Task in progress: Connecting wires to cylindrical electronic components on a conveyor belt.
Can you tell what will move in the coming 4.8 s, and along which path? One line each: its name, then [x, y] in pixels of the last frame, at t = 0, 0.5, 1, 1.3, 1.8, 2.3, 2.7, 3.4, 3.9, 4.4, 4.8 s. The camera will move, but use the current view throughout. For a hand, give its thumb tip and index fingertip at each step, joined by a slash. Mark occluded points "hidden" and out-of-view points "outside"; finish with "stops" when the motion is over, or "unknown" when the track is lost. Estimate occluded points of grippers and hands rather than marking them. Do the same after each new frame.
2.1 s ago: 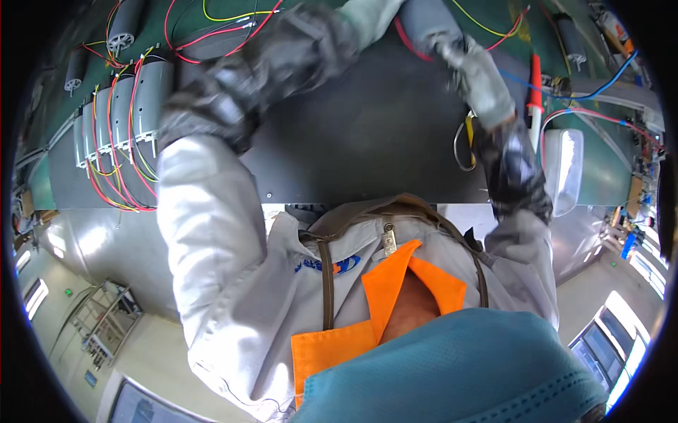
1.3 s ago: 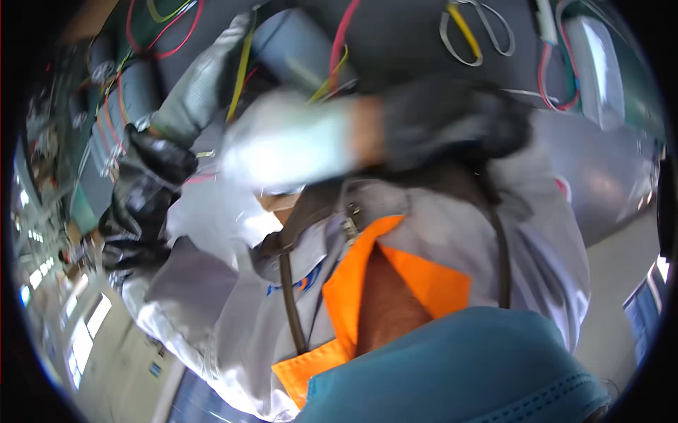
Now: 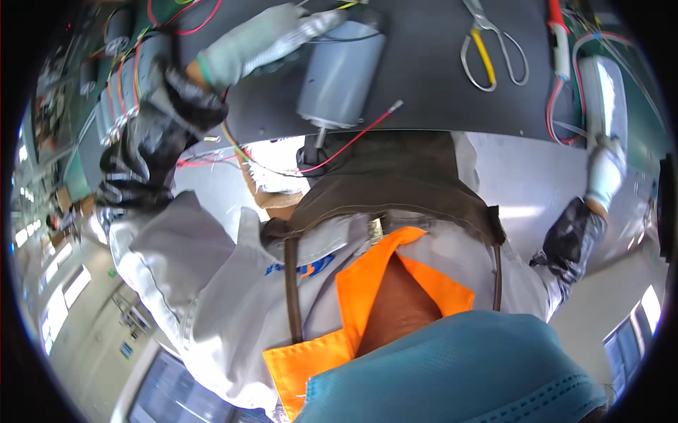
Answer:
gray cylindrical motor with wires: [341, 74] [336, 78] [343, 87] [357, 108] [364, 109] [379, 110] [384, 106] [360, 111] [366, 106] [370, 105] [310, 132]
scissors with yellow handle: [486, 37] [486, 37] [486, 37] [486, 37] [486, 37] [486, 37] [486, 37] [486, 37] [495, 119] [435, 88] [471, 62]
white zip tie: hidden [330, 69] [338, 47] [380, 35] [382, 31] [402, 41] [401, 28] [390, 30] [387, 40] stops
left hand: [314, 24]/[306, 43] [322, 24]/[300, 59] [330, 28]/[329, 39] [347, 59]/[349, 36] [365, 46]/[370, 31] [371, 51]/[364, 21] [394, 55]/[387, 42] [356, 75]/[345, 55] [360, 11]/outside [367, 3]/outside [207, 122]/[256, 115]
right hand: [603, 144]/[601, 137] [388, 66]/[391, 65] [367, 52]/[364, 44] [390, 28]/[385, 7] [391, 27]/[379, 8] [429, 32]/[426, 33] outside/[419, 1] outside [512, 161]/[520, 120] [454, 116]/[442, 66] [469, 83]/[479, 53]

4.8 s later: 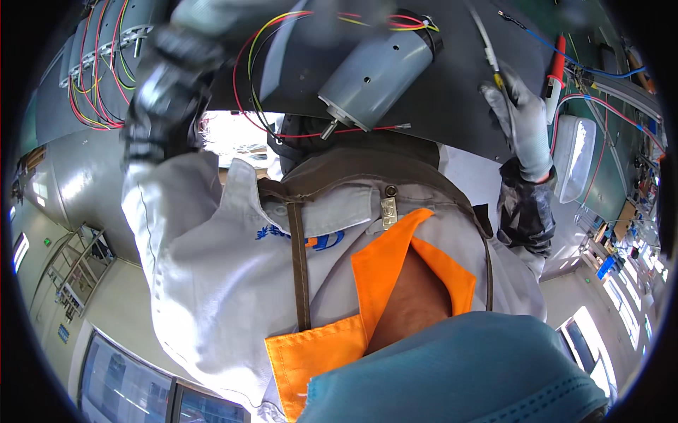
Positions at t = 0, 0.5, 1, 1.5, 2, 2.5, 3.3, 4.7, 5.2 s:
gray cylindrical motor with wires: [379, 76] outside hidden hidden hidden hidden hidden hidden hidden
red and white test probe: [555, 79] [555, 79] [555, 79] [555, 79] [555, 79] [555, 79] outside [550, 78] [550, 78]
blue test lead with alligator clip: [514, 20] [514, 20] [514, 20] [437, 53] [425, 22] [410, 28] [392, 26] outside hidden
left hand: [242, 17]/[308, 35] outside [273, 51]/[280, 59] [349, 15]/[369, 18] outside/[426, 6] outside/[418, 13] [345, 1]/outside outside [432, 133]/[424, 121]
right hand: [480, 89]/[492, 66] [442, 0]/outside [561, 75]/[564, 60] [450, 65]/[436, 24] [447, 42]/[447, 10] [417, 46]/[420, 6] outside [463, 19]/[465, 22] [444, 50]/[439, 31]

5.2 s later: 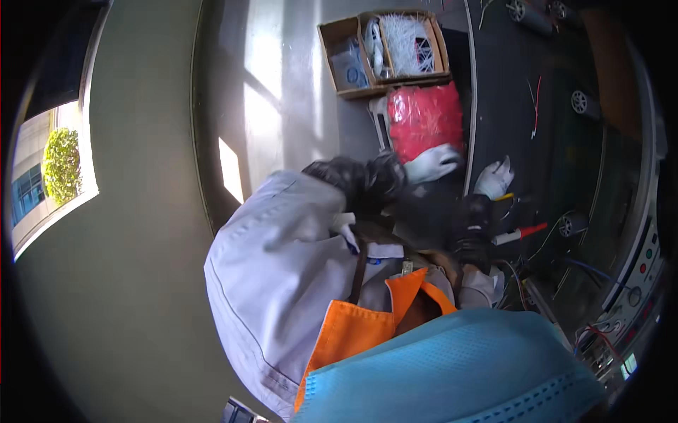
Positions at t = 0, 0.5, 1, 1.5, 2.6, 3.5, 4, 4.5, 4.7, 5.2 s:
gray cylindrical motor with wires: [561, 12] [561, 12] [561, 12] [561, 12] [561, 12] [561, 12] [561, 12] outside outside outside
left hand: [454, 167]/[458, 160] [206, 105]/[208, 110] outside unknown
right hand: [499, 162]/[508, 156] [475, 132]/[491, 129] outside outside outside outside outside outside outside outside

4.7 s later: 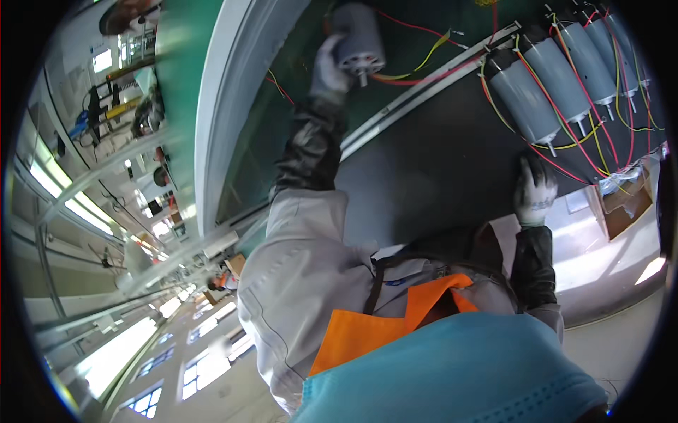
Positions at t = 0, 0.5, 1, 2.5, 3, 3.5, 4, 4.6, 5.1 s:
gray cylindrical motor with wires: hidden hidden hidden [299, 17] [350, 57] hidden hidden hidden hidden
gray cylindrical motor with wires: [357, 40] outside outside outside outside hidden hidden hidden hidden
left hand: [334, 30]/[347, 27] outside unknown
right hand: [525, 177]/[524, 156] [520, 187]/[521, 162] [520, 189]/[515, 168] [552, 187]/[556, 165] [567, 269]/[568, 259] [657, 272]/[658, 264] unknown

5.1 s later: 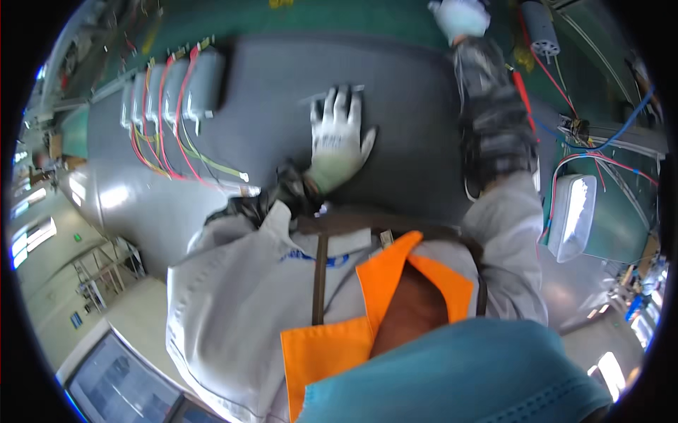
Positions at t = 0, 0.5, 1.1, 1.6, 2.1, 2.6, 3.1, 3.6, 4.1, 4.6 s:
gray cylindrical motor with wires: hidden outside [398, 39] [373, 139] [383, 119] [347, 132] [350, 146] [363, 154] [352, 168] [367, 164]
white zip tie: hidden hidden hidden hidden hidden hidden hidden [520, 157] [341, 137] [389, 105]
left hand: [372, 130]/[358, 90] [264, 214]/[243, 195] [342, 59]/[321, 29] [393, 106]/[400, 74] [341, 89]/[341, 104] [341, 82]/[331, 87] [337, 101]/[334, 97] [347, 118]/[343, 119] [337, 123]/[339, 135] [366, 110]/[369, 106]
right hand: [439, 3]/outside outside [395, 67]/[415, 38] [472, 134]/[441, 105] [347, 233]/[344, 211] [520, 207]/[507, 182] [579, 171]/[583, 171] [537, 153]/[538, 134] [373, 148]/[357, 136] [399, 98]/[400, 77]

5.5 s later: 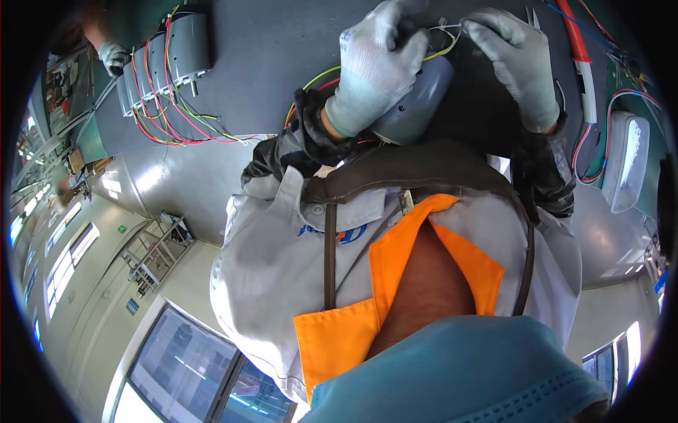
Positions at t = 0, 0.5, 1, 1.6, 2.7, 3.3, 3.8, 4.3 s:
gray cylindrical motor with wires: [417, 100] [428, 102] [407, 97] [415, 82] hidden hidden hidden [405, 80]
gray cylindrical motor with wires: [133, 85] [133, 85] hidden hidden [134, 80] [134, 22] hidden hidden
gray cylindrical motor with wires: [145, 73] [145, 73] [145, 73] [145, 73] [145, 73] [145, 73] [145, 73] [137, 84]
white zip tie: [445, 27] [448, 19] [426, 14] [397, 8] [415, 13] [426, 6] [431, 18] [417, 18]
left hand: [419, 34]/[411, 6] [434, 50]/[429, 39] [424, 72]/[431, 61] [128, 91]/[119, 89] [149, 80]/[135, 83] [136, 43]/[122, 49] [120, 50]/[105, 55] [153, 91]/[146, 90]
right hand: [477, 27]/[473, 22] outside outside [431, 20]/outside [449, 31]/[438, 10] [453, 26]/[450, 8] [470, 40]/[468, 12] [448, 46]/[448, 24]

